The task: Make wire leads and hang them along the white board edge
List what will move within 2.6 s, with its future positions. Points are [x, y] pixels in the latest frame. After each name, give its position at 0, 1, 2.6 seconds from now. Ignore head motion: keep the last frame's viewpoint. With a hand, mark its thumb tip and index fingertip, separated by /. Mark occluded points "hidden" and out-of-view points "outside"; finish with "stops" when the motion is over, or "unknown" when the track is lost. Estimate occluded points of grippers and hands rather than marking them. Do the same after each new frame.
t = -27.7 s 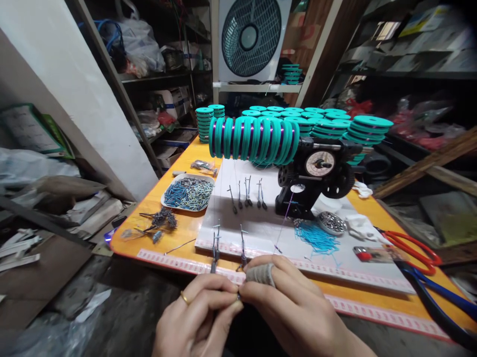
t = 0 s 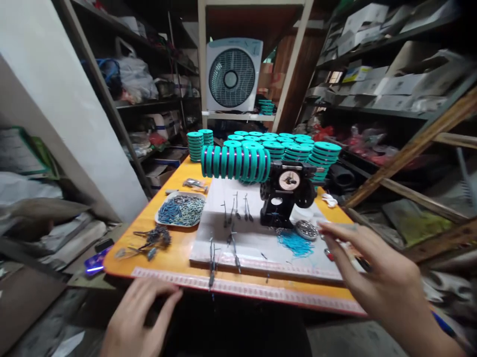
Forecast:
wire lead with dark sinker: [212, 268] [201, 284] [197, 353]
left hand: [178, 286]/[175, 280] [195, 261]/[207, 258] outside
right hand: [331, 246]/[324, 227] [215, 228]/[205, 225] [201, 250]/[196, 272]

